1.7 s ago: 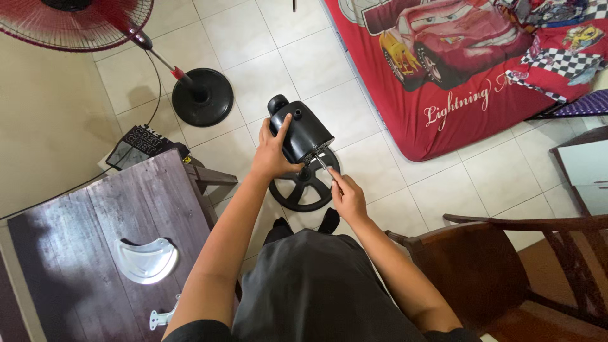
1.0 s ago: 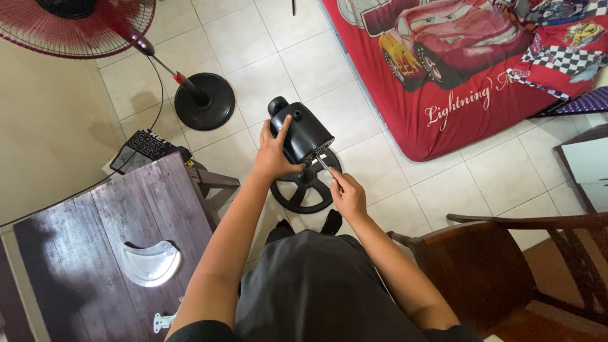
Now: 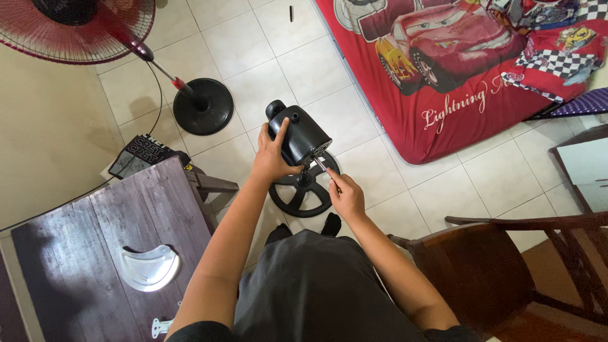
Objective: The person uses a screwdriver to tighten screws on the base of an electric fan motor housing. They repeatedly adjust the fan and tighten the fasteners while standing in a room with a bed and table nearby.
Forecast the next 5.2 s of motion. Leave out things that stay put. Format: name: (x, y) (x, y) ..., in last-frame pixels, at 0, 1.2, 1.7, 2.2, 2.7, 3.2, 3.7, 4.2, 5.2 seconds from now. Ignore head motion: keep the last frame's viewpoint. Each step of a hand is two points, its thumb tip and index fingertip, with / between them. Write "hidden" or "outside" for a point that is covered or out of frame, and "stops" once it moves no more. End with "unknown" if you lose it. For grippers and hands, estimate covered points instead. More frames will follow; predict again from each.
yellow-handled screwdriver: (326, 170) (326, 174) (335, 172) (336, 169) (336, 169) (335, 169) (334, 168) (334, 171) (319, 185)
right hand: (331, 181)/(328, 170) (329, 180)/(326, 174) (338, 179)/(337, 170) (338, 175)/(337, 165) (336, 176)/(336, 166) (337, 177)/(336, 166) (336, 176)/(335, 167) (335, 174)/(331, 169) (321, 190)/(319, 180)

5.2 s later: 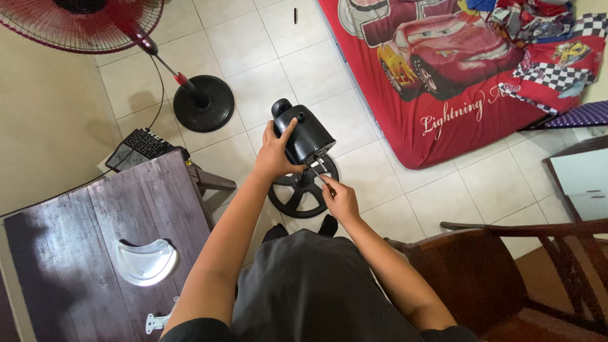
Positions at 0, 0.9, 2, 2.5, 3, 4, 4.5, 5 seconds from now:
yellow-handled screwdriver: (322, 181) (320, 179) (320, 180) (331, 185) (335, 189) (217, 281) (213, 292) (257, 273)
black fan motor on stand: (306, 134) (305, 133) (305, 136) (308, 139) (309, 159) stops
left hand: (302, 171)/(296, 118) (302, 170)/(295, 117) (302, 174)/(295, 121) (303, 176)/(297, 123) (313, 190)/(292, 134) (228, 327)/(224, 328) (223, 334)/(218, 335) (253, 311)/(244, 307)
right hand: (323, 185)/(322, 175) (321, 184)/(320, 174) (323, 186)/(321, 179) (330, 187)/(331, 186) (337, 192)/(335, 191) (223, 280)/(219, 277) (221, 289)/(217, 288) (260, 283)/(261, 282)

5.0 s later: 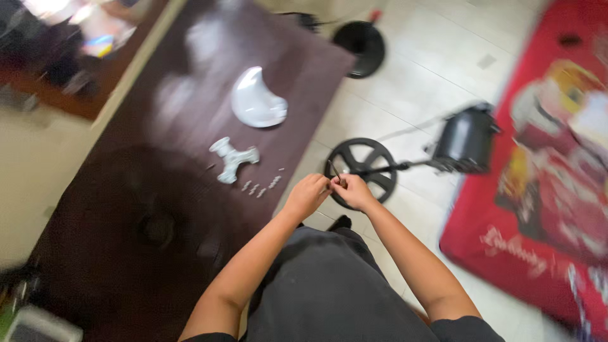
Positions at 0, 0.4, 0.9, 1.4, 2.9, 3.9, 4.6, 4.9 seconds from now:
yellow-handled screwdriver: (338, 177) (388, 208) (430, 228) (448, 233) (424, 191) (421, 187) (413, 189) (411, 192)
small metal screw: hidden hidden (418, 195) (430, 197) (416, 172) stops
left hand: (329, 194)/(327, 185) (374, 208)/(375, 206) (411, 191)/(414, 192) (426, 194)/(431, 196) (413, 170)/(412, 172) (412, 168)/(411, 169) (412, 166)/(413, 166) (417, 169)/(416, 170)
right hand: (333, 185)/(333, 186) (379, 213)/(377, 210) (428, 232)/(425, 226) (445, 238)/(444, 227) (418, 196)/(421, 193) (419, 190)/(418, 184) (410, 194)/(409, 195) (416, 196)/(409, 195)

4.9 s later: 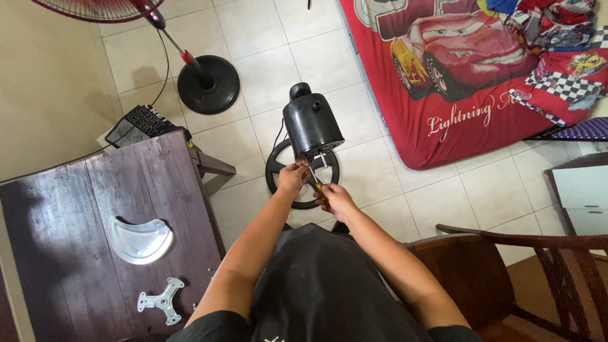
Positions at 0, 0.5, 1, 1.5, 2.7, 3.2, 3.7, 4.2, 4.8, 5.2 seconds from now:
left hand: (307, 163)/(307, 164) (302, 165)/(301, 162) (303, 163)/(291, 97) (304, 157)/(306, 101) (300, 159)/(300, 102) (300, 159)/(301, 103) (301, 159)/(300, 102) stops

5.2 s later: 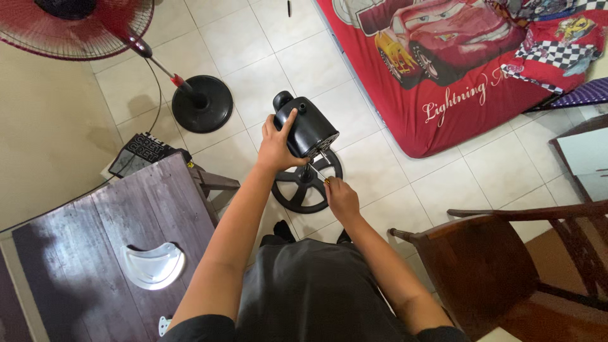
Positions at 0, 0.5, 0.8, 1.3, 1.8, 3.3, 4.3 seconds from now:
yellow-handled screwdriver: (324, 179) (320, 181) (319, 179) (320, 180) (319, 182) (304, 216) (300, 237)
black fan motor on stand: (307, 127) (309, 128) (310, 129) (313, 129) (315, 129) (331, 126) (331, 126)
left hand: (307, 163)/(295, 109) (307, 165)/(297, 110) (306, 167)/(299, 112) (306, 168)/(300, 112) (306, 168)/(300, 114) (322, 251)/(297, 249) (308, 269)/(297, 266)
right hand: (325, 185)/(330, 182) (322, 184)/(322, 186) (320, 181)/(322, 180) (323, 180)/(320, 187) (324, 181)/(322, 188) (312, 215)/(307, 215) (300, 247)/(301, 244)

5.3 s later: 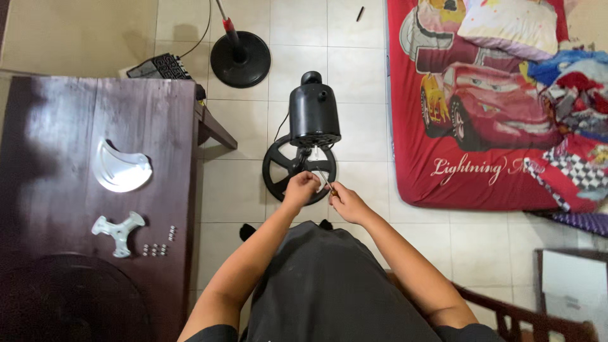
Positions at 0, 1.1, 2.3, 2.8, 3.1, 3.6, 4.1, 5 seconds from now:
yellow-handled screwdriver: (330, 187) (351, 180) (346, 159) (346, 158) (346, 158) (347, 157) (347, 161) (351, 160)
black fan motor on stand: (314, 116) (314, 116) (314, 116) (314, 116) (314, 116) (314, 116) (314, 116) (326, 111)
small metal screw: (318, 176) (340, 156) (342, 142) (342, 141) (342, 141) (342, 140) hidden hidden
left hand: (319, 182)/(319, 181) (336, 155)/(340, 156) (339, 141)/(338, 138) (339, 138)/(338, 139) (338, 139)/(338, 139) (339, 138)/(340, 138) (328, 144)/(332, 143) (336, 135)/(339, 141)
right hand: (332, 196)/(325, 187) (353, 183)/(345, 174) (345, 161)/(342, 156) (345, 161)/(343, 157) (345, 162)/(341, 159) (346, 161)/(345, 157) (342, 165)/(351, 163) (346, 166)/(352, 166)

